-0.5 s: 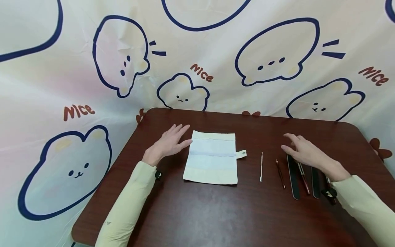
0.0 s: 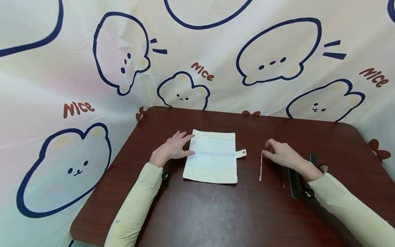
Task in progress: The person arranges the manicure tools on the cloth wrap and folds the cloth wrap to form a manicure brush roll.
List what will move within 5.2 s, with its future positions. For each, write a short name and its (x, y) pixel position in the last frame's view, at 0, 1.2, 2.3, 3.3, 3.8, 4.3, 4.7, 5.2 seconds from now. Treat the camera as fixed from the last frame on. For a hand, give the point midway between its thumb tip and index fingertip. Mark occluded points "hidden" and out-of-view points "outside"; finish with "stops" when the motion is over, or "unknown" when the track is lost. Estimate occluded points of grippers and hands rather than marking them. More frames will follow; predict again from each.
silver metal cuticle pusher: (261, 167) (269, 167) (230, 139) (204, 137) (198, 142) (195, 155) stops
right hand: (261, 151) (256, 160) (227, 126) (205, 127) (198, 131) (191, 143) (191, 147) (194, 143)

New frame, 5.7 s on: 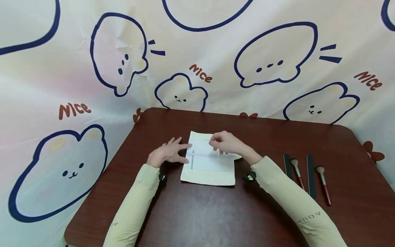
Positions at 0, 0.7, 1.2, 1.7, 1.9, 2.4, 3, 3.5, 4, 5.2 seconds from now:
thin red-handled manicure tool: hidden hidden hidden (279, 175) (279, 175) (279, 175) (270, 162) (250, 149) (231, 150) (206, 141)
right hand: (206, 144) (233, 151) (258, 154) (269, 165) (268, 167) (270, 166) (257, 152) (240, 136) (222, 136) (205, 131)

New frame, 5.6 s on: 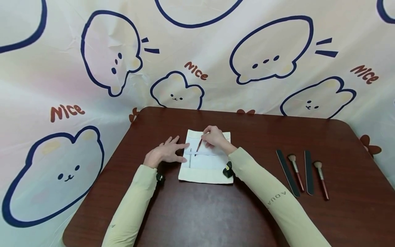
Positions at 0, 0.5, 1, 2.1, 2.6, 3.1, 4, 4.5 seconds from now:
thin red-handled manicure tool: (199, 145) (196, 152) (196, 158) stops
right hand: (198, 136) (192, 142) (191, 147) (195, 143) (213, 148) (235, 151) (272, 153) (276, 153)

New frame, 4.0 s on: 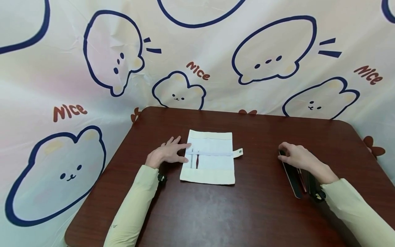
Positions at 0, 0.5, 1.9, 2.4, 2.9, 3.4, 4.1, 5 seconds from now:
black nail file: (291, 174) (291, 174) (260, 151) (239, 141) (222, 136) (218, 136) (209, 146) (208, 153)
right hand: (274, 153) (278, 153) (255, 129) (240, 120) (229, 119) (224, 118) (207, 128) (206, 135)

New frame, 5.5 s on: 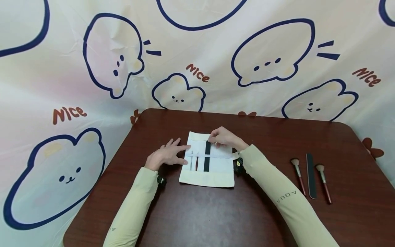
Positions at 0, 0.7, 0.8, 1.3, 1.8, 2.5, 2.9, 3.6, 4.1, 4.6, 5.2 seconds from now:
red-handled fluffy brush: (299, 176) (299, 176) (299, 176) (299, 176) (299, 176) (299, 176) (299, 176) (299, 176) (299, 172) (279, 159) (258, 146)
right hand: (205, 141) (213, 139) (216, 141) (231, 151) (252, 153) (287, 157) (292, 160) (288, 162) (289, 157) (273, 145) (254, 132)

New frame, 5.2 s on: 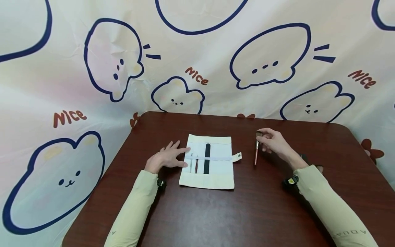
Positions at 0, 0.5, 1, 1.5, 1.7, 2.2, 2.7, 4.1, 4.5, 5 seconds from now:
red-handled fluffy brush: (257, 148) (241, 139) (225, 140) (220, 143) (219, 144) (215, 155) (215, 161) stops
right hand: (253, 134) (241, 126) (226, 127) (218, 132) (215, 134) (210, 144) (210, 151) (244, 150) (265, 150) (291, 152)

